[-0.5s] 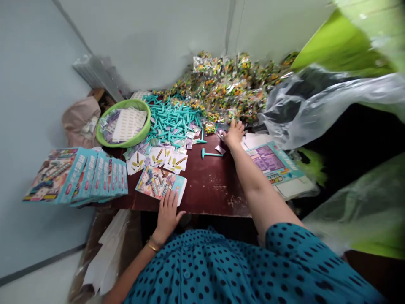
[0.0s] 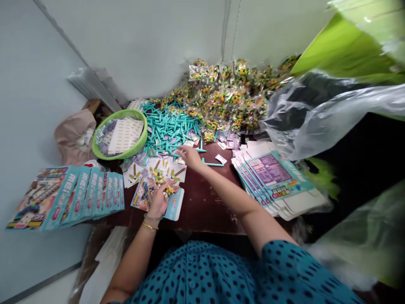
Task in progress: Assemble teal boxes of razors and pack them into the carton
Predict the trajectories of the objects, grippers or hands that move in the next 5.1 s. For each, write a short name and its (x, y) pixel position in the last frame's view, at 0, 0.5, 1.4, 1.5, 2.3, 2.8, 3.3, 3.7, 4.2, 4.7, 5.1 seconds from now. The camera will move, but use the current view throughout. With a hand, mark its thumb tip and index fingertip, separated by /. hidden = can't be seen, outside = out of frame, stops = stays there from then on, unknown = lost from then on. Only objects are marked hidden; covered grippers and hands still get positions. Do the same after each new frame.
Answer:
clear bag of colorful pieces: (166, 187) (170, 175) (203, 196) (207, 200) (191, 198) (192, 202) (195, 193) (196, 193) (196, 194) (208, 195) (179, 211)
teal T-shaped plastic tool: hidden hidden (230, 180) (230, 180) (214, 204) (222, 188) (201, 195) (233, 191) (202, 201) (211, 197) (170, 202)
black studded plate: hidden hidden hidden (342, 176) (201, 201) (201, 210) (207, 196) (209, 202) (216, 205) (222, 198) (183, 198)
left hand: (171, 183)/(173, 178) (170, 174)/(174, 172) (206, 201)/(206, 197) (207, 199)/(210, 196) (197, 202)/(198, 200) (201, 209)/(200, 204) (206, 200)/(204, 196) (206, 198)/(204, 194) (202, 198)/(203, 197) (204, 225)/(198, 205) (155, 213)/(157, 198)
right hand: (174, 157)/(175, 152) (183, 173)/(177, 168) (364, 175)/(363, 171) (336, 186)/(331, 173) (218, 196)/(213, 192) (224, 202)/(219, 192) (208, 208)/(206, 201) (226, 202)/(219, 203) (211, 213)/(220, 207) (221, 206)/(222, 195) (182, 205)/(181, 196)

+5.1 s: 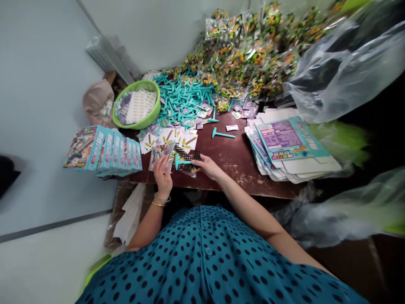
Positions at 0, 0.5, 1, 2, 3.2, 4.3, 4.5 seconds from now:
teal printed box: (162, 155) (171, 158) (191, 157) (194, 170) (192, 167) (193, 164) (200, 163)
clear bag of colorful pieces: (188, 167) (181, 160) hidden hidden hidden hidden hidden
teal T-shaped plastic tool: (181, 161) (183, 153) hidden hidden hidden hidden hidden
black studded plate: (192, 157) (186, 151) hidden hidden hidden hidden hidden
left hand: (167, 165)/(169, 155) (176, 165)/(179, 156) (165, 149)/(174, 141) (181, 166)/(190, 161) (190, 173)/(186, 164) (197, 175)/(189, 164) (198, 175)/(192, 167)
right hand: (191, 161)/(190, 156) (185, 156)/(182, 149) (201, 147)/(200, 141) (199, 162)/(192, 158) (201, 165)/(193, 159) (202, 166)/(190, 158) (210, 158)/(207, 149)

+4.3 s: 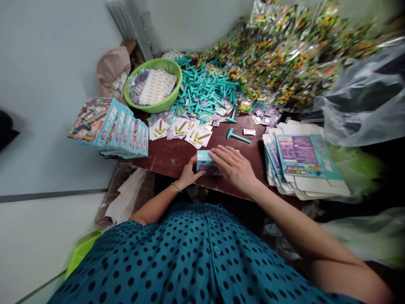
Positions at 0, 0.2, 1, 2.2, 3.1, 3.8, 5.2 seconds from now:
teal printed box: (208, 162) (215, 162) (94, 115) (84, 114) stops
teal printed box: (305, 156) (305, 156) (305, 156) (203, 174) (183, 193) (182, 198) (179, 156)
small white and purple sachet: (249, 132) (249, 132) (249, 132) (249, 132) (249, 132) (249, 132) (223, 193)
left hand: (206, 173)/(200, 160) (207, 173)/(201, 164) (107, 128)/(94, 119) (193, 159)/(177, 145) (172, 173)/(176, 164) (166, 178)/(171, 180) (175, 156)/(180, 151)
right hand: (218, 166)/(209, 156) (229, 159)/(229, 149) (234, 176)/(233, 169) (209, 168)/(204, 162) (183, 172)/(180, 171) (185, 187)/(176, 180) (226, 197)/(217, 192)

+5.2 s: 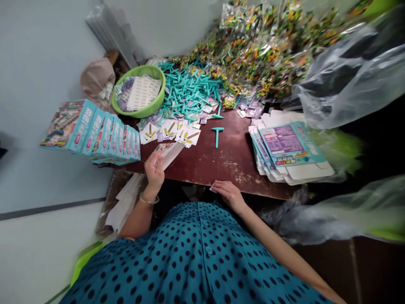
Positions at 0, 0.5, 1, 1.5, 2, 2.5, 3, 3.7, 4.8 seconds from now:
teal printed box: (166, 155) (148, 160) (154, 159) (161, 157) (158, 155) (165, 146) stops
white instruction card: hidden hidden (190, 125) (160, 140) hidden hidden hidden hidden hidden
teal T-shaped plastic tool: (217, 135) (217, 135) (217, 135) (217, 135) (217, 135) (217, 135) (217, 135) (203, 132) (211, 147)
clear bag of colorful pieces: hidden hidden hidden hidden hidden hidden hidden (202, 132) (211, 147)
left hand: (161, 155)/(167, 150) (130, 167)/(139, 162) (138, 161)/(146, 157) (142, 149)/(150, 149) (139, 147)/(147, 146) (189, 163)/(189, 152) (207, 136)/(208, 134) (198, 134)/(201, 133) (209, 145)/(211, 153)
right hand: (218, 191)/(210, 187) (194, 131)/(192, 128) (196, 120)/(196, 125) (171, 135)/(170, 137) (168, 142)/(164, 141) (259, 95)/(262, 88) (248, 98)/(247, 87) (205, 140)/(203, 133) (207, 173)/(199, 164)

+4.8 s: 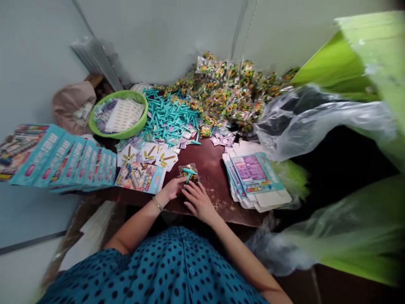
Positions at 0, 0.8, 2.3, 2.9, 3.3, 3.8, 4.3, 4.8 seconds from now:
teal printed box: (140, 177) (141, 172) (148, 169) (164, 173) (163, 166) (161, 168) (159, 174) (161, 171)
teal T-shaped plastic tool: (189, 174) (158, 186) hidden hidden hidden hidden hidden hidden
clear bag of colorful pieces: (189, 173) (161, 182) hidden hidden hidden hidden hidden hidden
black studded plate: hidden (169, 190) (155, 176) hidden hidden hidden hidden hidden
left hand: (187, 171)/(189, 179) (146, 185)/(150, 173) (142, 168)/(147, 163) (149, 160)/(156, 157) (145, 167)/(147, 159) (151, 165)/(151, 164) (151, 165)/(158, 162) (155, 176)/(158, 168)
right hand: (184, 201)/(177, 192) (165, 185)/(163, 172) (159, 158)/(158, 163) (173, 173)/(166, 167) (173, 158)/(169, 150) (170, 156)/(165, 150) (164, 169)/(158, 163) (169, 171)/(162, 164)

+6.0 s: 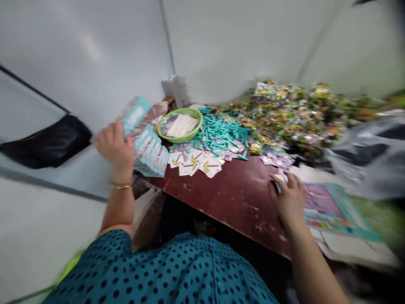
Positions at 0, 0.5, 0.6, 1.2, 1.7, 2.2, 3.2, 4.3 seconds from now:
teal printed box: (127, 121) (128, 130) stops
teal printed box: (326, 207) (321, 206) (320, 203) (222, 188) (199, 209) (194, 217) (196, 220) (184, 168)
teal printed box: hidden hidden hidden (249, 194) (235, 188) (235, 188) (235, 188) (294, 195)
left hand: (134, 134)/(119, 123) (176, 153)/(168, 138) (211, 178)/(207, 169) (214, 178)/(208, 168) (193, 184)/(198, 184) (186, 194)/(191, 189) (187, 202)/(186, 200) (192, 193)/(197, 182)
right hand: (269, 181)/(269, 174) (292, 208)/(305, 203) (285, 211)/(286, 205) (229, 190)/(226, 183) (217, 189)/(212, 200) (195, 192)/(192, 192) (205, 202)/(202, 195) (301, 241)/(288, 216)

